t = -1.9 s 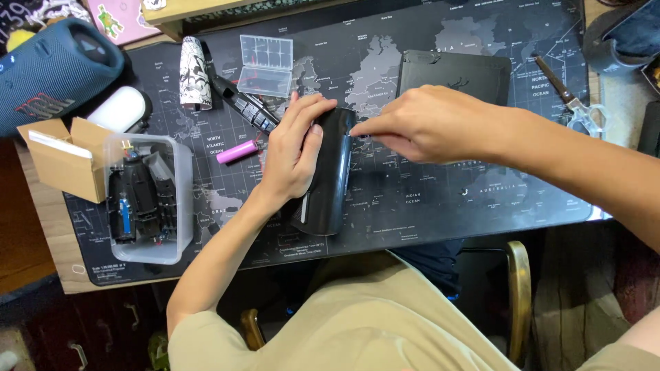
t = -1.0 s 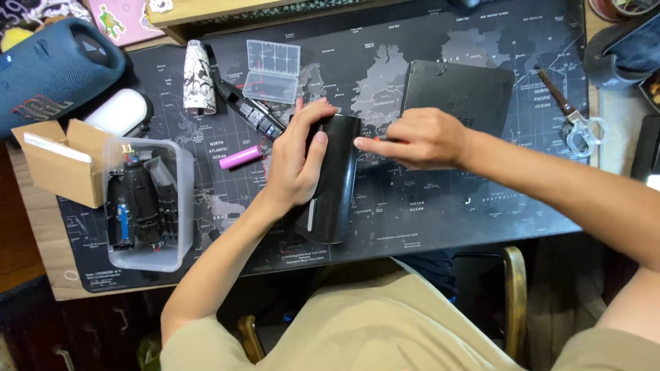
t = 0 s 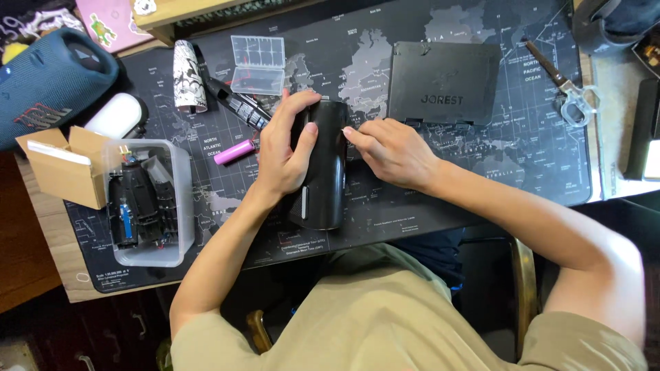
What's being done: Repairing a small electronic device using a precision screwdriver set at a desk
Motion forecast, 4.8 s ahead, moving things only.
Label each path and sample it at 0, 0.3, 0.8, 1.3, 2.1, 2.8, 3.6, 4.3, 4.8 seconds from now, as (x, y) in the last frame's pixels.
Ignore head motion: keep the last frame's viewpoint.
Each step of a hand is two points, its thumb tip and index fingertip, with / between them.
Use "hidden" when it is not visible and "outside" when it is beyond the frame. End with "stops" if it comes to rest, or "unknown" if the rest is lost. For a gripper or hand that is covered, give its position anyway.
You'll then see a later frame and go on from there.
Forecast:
black wedge-shaped portable speaker: (321, 166) (322, 170) (321, 169) (322, 169) (321, 166) (320, 166) (319, 167) (323, 167) (312, 182)
orange and black precision screwdriver: (370, 147) (373, 152) (377, 161) (376, 155) (382, 155) hidden hidden hidden hidden
left hand: (311, 123)/(318, 98) (312, 124)/(323, 100) (311, 125)/(322, 101) (312, 123)/(324, 100) (309, 121)/(320, 99) (302, 118)/(318, 100) (302, 119)/(318, 99) (308, 120)/(321, 98) (329, 176)/(301, 112)
right hand: (359, 144)/(344, 130) (377, 146)/(350, 136) (373, 158)/(354, 155) (378, 160)/(361, 160) (381, 157)/(357, 152) (381, 169)/(360, 162) (371, 162)/(353, 154) (360, 162)/(343, 155) (355, 180)/(332, 175)

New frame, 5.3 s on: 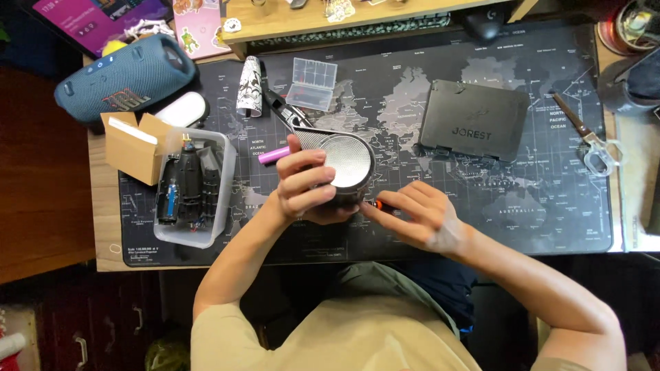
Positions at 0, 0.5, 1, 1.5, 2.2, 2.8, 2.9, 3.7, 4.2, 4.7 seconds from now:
black wedge-shaped portable speaker: (336, 171) (339, 178) (335, 179) (327, 172) (347, 175) (359, 206) (377, 214) (367, 196) (361, 169) (359, 175)
orange and black precision screwdriver: (390, 209) (393, 226) (391, 233) (391, 222) (426, 225) (443, 215) (446, 213) (473, 199) (435, 147) (459, 115)
left hand: (351, 197)/(336, 191) (338, 192)/(336, 196) (334, 192)/(320, 191) (370, 218)/(267, 153) (375, 222)/(301, 120) (385, 209)/(392, 195) (395, 234)/(380, 176) (352, 219)/(333, 207) (330, 161)/(321, 143) (331, 154)/(325, 142)
right hand: (383, 215)/(365, 210) (374, 222)/(362, 215) (379, 227)/(368, 216) (382, 217)/(379, 207) (410, 215)/(412, 219) (390, 220)/(397, 181) (404, 219)/(410, 186) (469, 203)/(458, 158) (442, 152)/(432, 127) (436, 122)/(412, 132)

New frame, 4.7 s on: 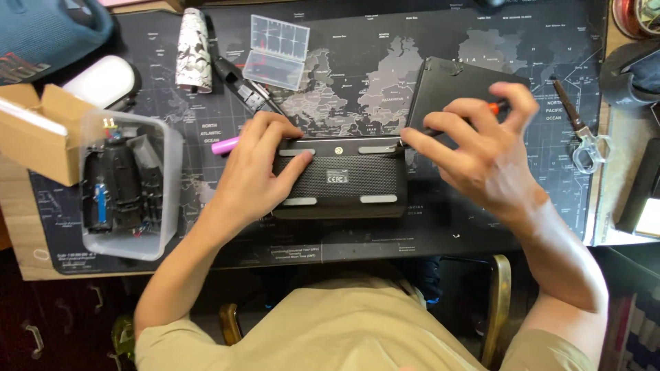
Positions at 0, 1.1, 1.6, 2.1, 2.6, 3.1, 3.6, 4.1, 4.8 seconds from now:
black wedge-shaped portable speaker: (340, 178) (342, 155) (343, 151) (343, 153) (343, 155) (343, 154) (343, 154) (343, 155) (344, 161)
orange and black precision screwdriver: (464, 117) (438, 80) (442, 80) (434, 82) (430, 87) (432, 95) (431, 95) (427, 98) (424, 119)
gray rubber foot strip: (377, 149) (365, 125) (366, 124) (367, 123) (366, 124) (367, 123) (366, 123) (364, 124) (371, 133)
left hand: (307, 154)/(298, 138) (377, 194)/(347, 123) (378, 192)/(347, 122) (379, 194)/(346, 123) (378, 193)/(346, 125) (379, 195)/(346, 124) (379, 192)/(346, 125) (379, 194)/(347, 124) (384, 203)/(351, 128)
right hand: (436, 124)/(406, 133) (409, 90)/(394, 100) (409, 88)/(395, 102) (405, 93)/(392, 103) (406, 96)/(394, 105) (411, 102)/(394, 108) (408, 102)/(395, 106) (396, 109)/(392, 106) (394, 142)/(391, 116)

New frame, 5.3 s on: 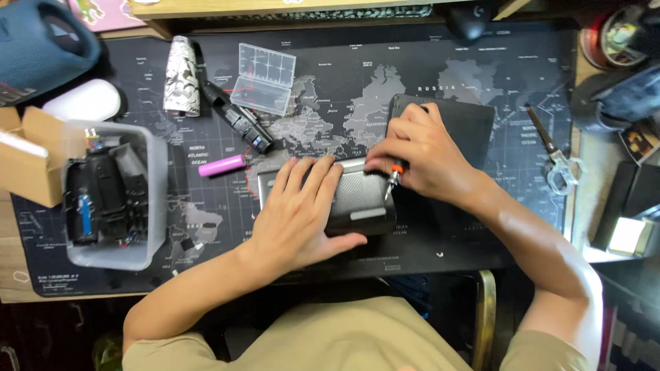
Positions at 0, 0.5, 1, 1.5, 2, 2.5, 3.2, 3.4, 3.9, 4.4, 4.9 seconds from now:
black wedge-shaped portable speaker: (330, 201) (332, 225) (333, 220) (334, 225) (335, 220) (334, 221) (333, 219) (333, 220) (333, 220) (331, 220) (326, 217)
orange and black precision screwdriver: (398, 168) (421, 170) (409, 135) (444, 153) (428, 158) (426, 161) (419, 161) (418, 160) (414, 157) (405, 159) (424, 144)
gray rubber foot strip: (354, 168) hidden hidden hidden (352, 173) (352, 176) (353, 176) (352, 176) (354, 173) (352, 170) (340, 159)
left hand: (366, 240)/(336, 165) (368, 246)/(376, 175) (360, 247)/(379, 182) (364, 254)/(372, 180) (368, 247)/(366, 167) (369, 250)/(366, 169) (368, 249)/(366, 169) (369, 249)/(366, 169) (368, 248)/(367, 170) (362, 247)/(362, 169) (361, 169)/(358, 166)
right hand: (364, 164)/(370, 158) (404, 171)/(400, 118) (398, 139)/(396, 111) (443, 152)/(427, 149) (401, 165)/(412, 155) (399, 161)/(409, 160) (398, 161)/(402, 167) (395, 162)/(404, 163) (390, 159)/(396, 159) (386, 157)/(391, 155) (407, 152)/(409, 139)

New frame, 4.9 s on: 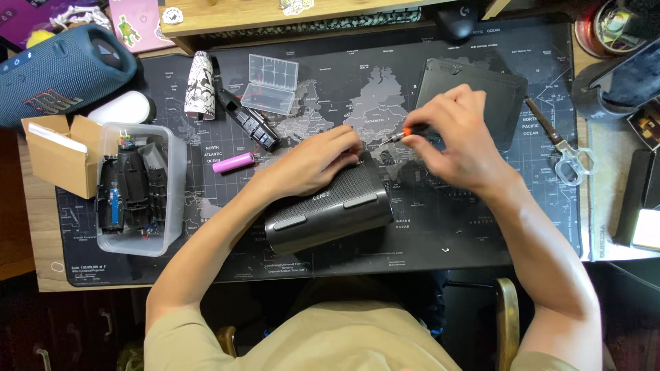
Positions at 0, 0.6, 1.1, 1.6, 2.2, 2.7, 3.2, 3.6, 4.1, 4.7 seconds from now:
black wedge-shaped portable speaker: (328, 206) (331, 208) (330, 215) (334, 219) (346, 233) (350, 236) (357, 243) (351, 232) (347, 213) (350, 204)
orange and black precision screwdriver: (417, 130) (381, 170) (382, 180) (386, 188) (388, 134) (497, 77) (492, 96) (576, 58) outside (550, 82)
black JOREST tool case: (470, 103) (470, 103) (470, 103) (470, 103) (470, 103) (465, 107) (470, 102) (488, 109) (504, 95) (500, 96)
gray rubber foot strip: (341, 152) (326, 136) (334, 148) (341, 158) (341, 158) (341, 158) (341, 158) (341, 158) hidden hidden
left hand: (359, 157)/(357, 155) (318, 120)/(317, 123) (332, 151)/(332, 134) (334, 205)/(329, 194) (336, 246)/(320, 202) (356, 257)/(349, 249) (353, 274)/(343, 225) (367, 158)/(377, 140) (395, 190)/(387, 188) (416, 183)/(429, 172)
right hand: (400, 138)/(402, 126) (364, 211)/(363, 152) (374, 241)/(363, 163) (378, 248)/(365, 166) (392, 149)/(378, 120) (447, 128)/(484, 72) (487, 134)/(491, 105) (534, 93)/(557, 62) (576, 29)/(639, 24) (517, 106)/(534, 93)

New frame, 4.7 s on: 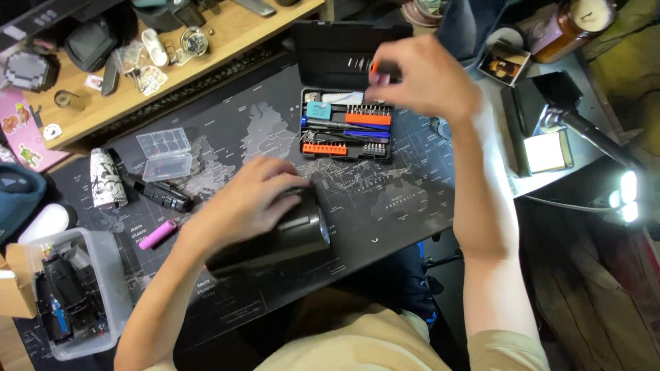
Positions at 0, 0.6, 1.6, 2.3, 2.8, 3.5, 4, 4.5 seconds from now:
orange and black precision screwdriver: (379, 70) (368, 83) (382, 71) (379, 83) (381, 89) (382, 94) stops
orange screwdriver bit holder: (368, 118) (369, 91) (395, 80) hidden hidden (393, 105) stops
left hand: (298, 199)/(307, 184) (321, 197)/(356, 200) (357, 126)/(349, 107) (364, 119)/(358, 110) (362, 120)/(368, 114) (360, 125)/(366, 118) (371, 128)/(372, 116) (352, 126)/(371, 117)
right hand: (366, 98)/(374, 83) (376, 98)/(390, 100) (380, 88)/(377, 88) (371, 109)/(375, 115) (379, 115)/(381, 115) (387, 116)/(397, 117) stops

